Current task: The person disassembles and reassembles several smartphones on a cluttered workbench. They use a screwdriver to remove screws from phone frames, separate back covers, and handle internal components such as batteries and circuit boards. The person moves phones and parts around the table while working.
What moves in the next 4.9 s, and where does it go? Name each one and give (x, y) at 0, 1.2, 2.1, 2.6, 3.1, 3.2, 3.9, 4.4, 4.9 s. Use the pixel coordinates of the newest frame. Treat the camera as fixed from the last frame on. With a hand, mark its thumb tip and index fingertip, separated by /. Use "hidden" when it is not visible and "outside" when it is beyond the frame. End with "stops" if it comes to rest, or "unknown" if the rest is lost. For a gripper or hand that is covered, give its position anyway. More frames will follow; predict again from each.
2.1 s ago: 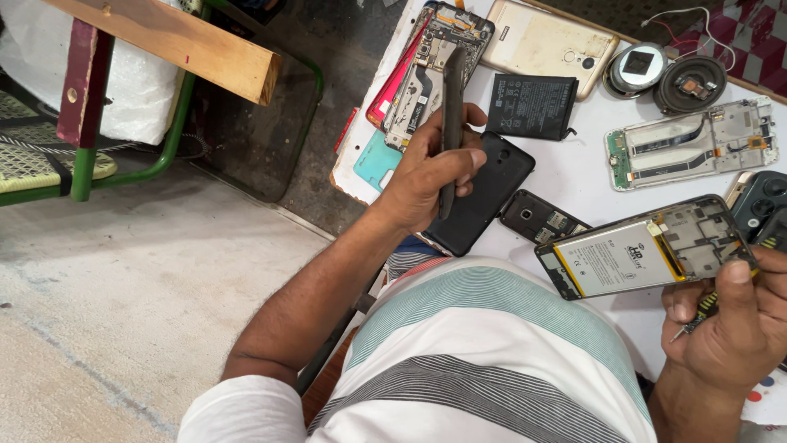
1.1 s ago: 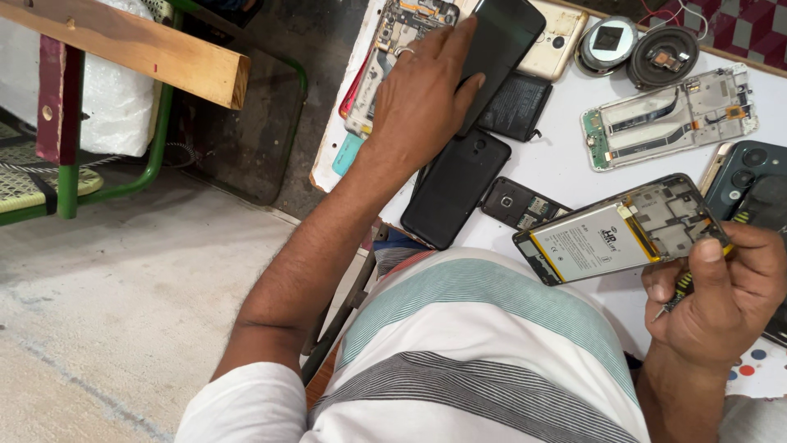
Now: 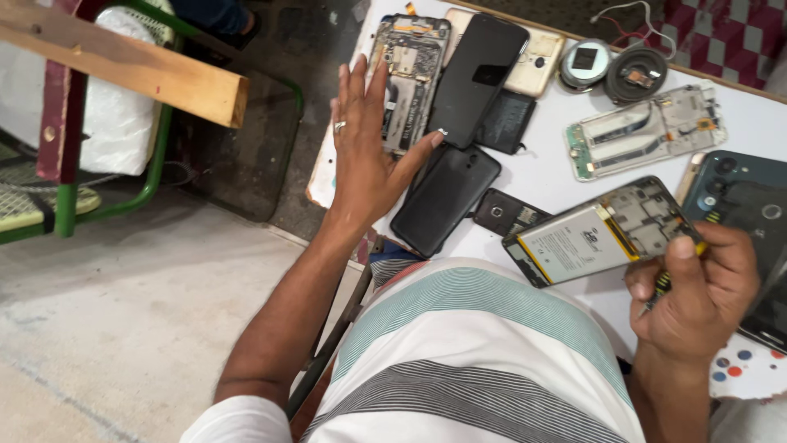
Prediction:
opened phone with white battery: (600, 231) (546, 206) (511, 172) (511, 173) (521, 180) (527, 186) (541, 206) (568, 218) (594, 246)
yellow and black screwdriver: (664, 282) (629, 249) (680, 256) (683, 280) (670, 272) (672, 272) (677, 272) (658, 290) (650, 287)
left hand: (439, 141)/(386, 73) (497, 163)/(590, 213) (458, 140)/(560, 169) (460, 142)/(557, 173) (460, 150)/(566, 189) (459, 153)/(572, 198) (478, 187)/(575, 206) (536, 196)/(585, 225) (576, 226)/(578, 269)
right hand: (685, 236)/(686, 240) (635, 215)/(627, 187) (647, 251)/(641, 242) (659, 265)/(669, 272) (656, 264)/(662, 256) (653, 265)/(662, 257) (653, 266)/(668, 256) (599, 262)/(636, 265) (582, 254)/(624, 271)

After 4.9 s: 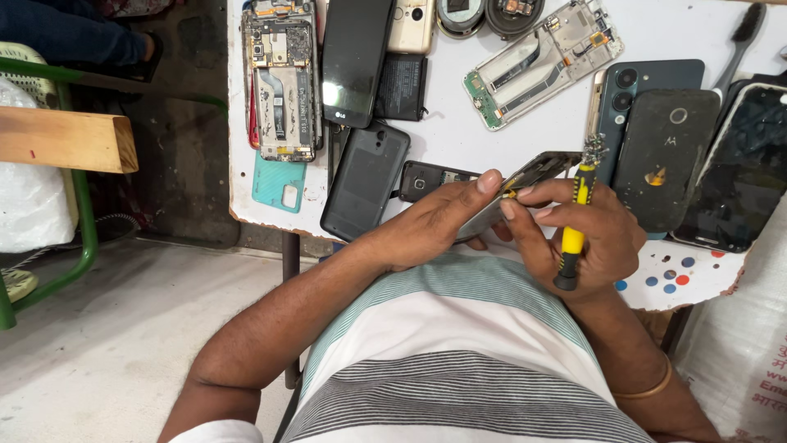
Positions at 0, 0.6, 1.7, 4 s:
opened phone with white battery: (516, 191) (522, 187) (216, 70) hidden
yellow and black screwdriver: (577, 219) (585, 207) hidden (607, 186)
left hand: (487, 176)/(516, 217) (494, 179)/(519, 178) (177, 48)/(234, 41) unknown
right hand: (508, 202)/(546, 210) (521, 194)/(551, 195) (674, 8)/(686, 1) (597, 203)/(611, 181)

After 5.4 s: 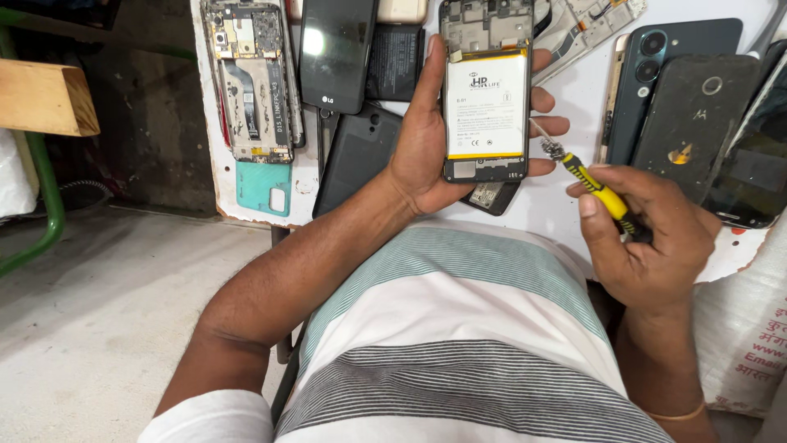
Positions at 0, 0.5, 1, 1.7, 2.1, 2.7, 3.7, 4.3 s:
opened phone with white battery: (487, 86) (495, 89) (498, 93) (387, 56) (292, 53) (428, 108) (412, 113) (445, 130)
yellow and black screwdriver: (596, 188) (593, 214) (589, 217) (580, 174) (526, 147) (647, 51) (522, 91) (620, 171)
white phone frame with green board: (588, 27) (588, 27) (588, 27) (588, 27) (588, 27) (588, 27) (556, 35) (551, 128)
small black phone with exposed SIM slots: (494, 196) (494, 196) (494, 196) (494, 196) (460, 167) (507, 181) stops
left hand: (426, 43)/(541, 63) (424, 49)/(547, 67) (432, 51)/(551, 70) (287, 36)/(432, 33) (185, 73)/(321, 15) (381, 86)/(452, 94) (400, 109)/(406, 85) (440, 128)/(444, 92)
right hand: (588, 193)/(601, 169) (581, 217)/(586, 196) (575, 220)/(581, 198) (570, 214)/(578, 188) (487, 208)/(514, 150) (646, 118)/(617, 68) (504, 119)/(517, 107) (576, 195)/(593, 188)

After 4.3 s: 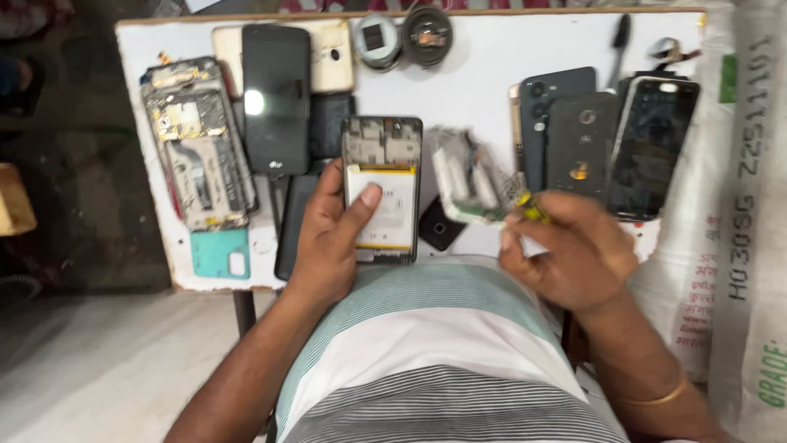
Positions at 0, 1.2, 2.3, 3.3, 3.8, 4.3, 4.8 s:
opened phone with white battery: (381, 190) (317, 138) (339, 172) (416, 181) stops
yellow and black screwdriver: (531, 206) (737, 208) (482, 150) (538, 227) (539, 223) (508, 217) (508, 235)
white phone frame with green board: (471, 176) (677, 139) (637, 165) stops
small black phone with exposed SIM slots: (440, 225) (440, 225) (471, 187) (495, 182) stops
left hand: (375, 191)/(374, 156) (329, 149)/(298, 107) (330, 194)/(320, 146) (406, 254)/(417, 186) (419, 256)/(412, 189) (414, 268)/(415, 190) (415, 264)/(417, 190)
right hand: (502, 230)/(514, 223) (689, 200)/(722, 204) (453, 204)/(499, 178) (521, 219)/(532, 209) (545, 230)/(574, 206) (516, 226)/(552, 214) (511, 241)/(558, 238)

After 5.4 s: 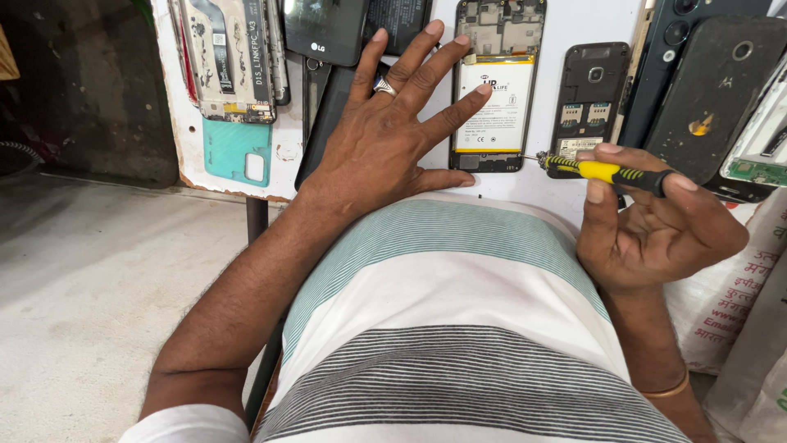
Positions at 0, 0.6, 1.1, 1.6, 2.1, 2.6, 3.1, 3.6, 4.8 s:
yellow and black screwdriver: (598, 170) (593, 171) (595, 172) (594, 172) (577, 174) (577, 159) (599, 147) (597, 134) (575, 143)
right hand: (597, 184)/(671, 185) (595, 183)/(669, 186) (594, 185)/(667, 188) (592, 184)/(665, 189) (568, 187)/(630, 184) (561, 164)/(638, 166) (567, 150)/(669, 149) (557, 143)/(660, 119) (548, 150)/(625, 133)

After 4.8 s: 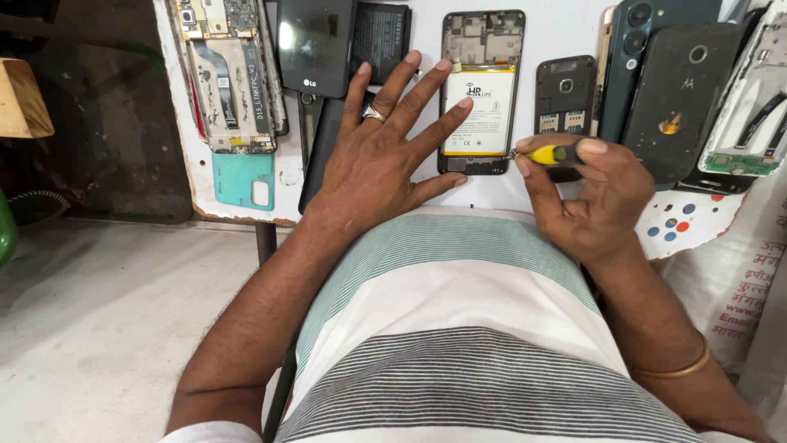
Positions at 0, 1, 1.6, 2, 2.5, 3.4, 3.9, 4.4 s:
yellow and black screwdriver: (547, 154) (553, 143) (559, 161) (569, 156) (561, 159) (557, 161) (559, 162) (567, 153)
right hand: (526, 162)/(587, 143) (524, 158)/(606, 121) (536, 167)/(619, 138) (534, 170)/(630, 135) (522, 168)/(614, 146) (525, 167)/(609, 149) (528, 166)/(614, 145) (533, 169)/(617, 138)

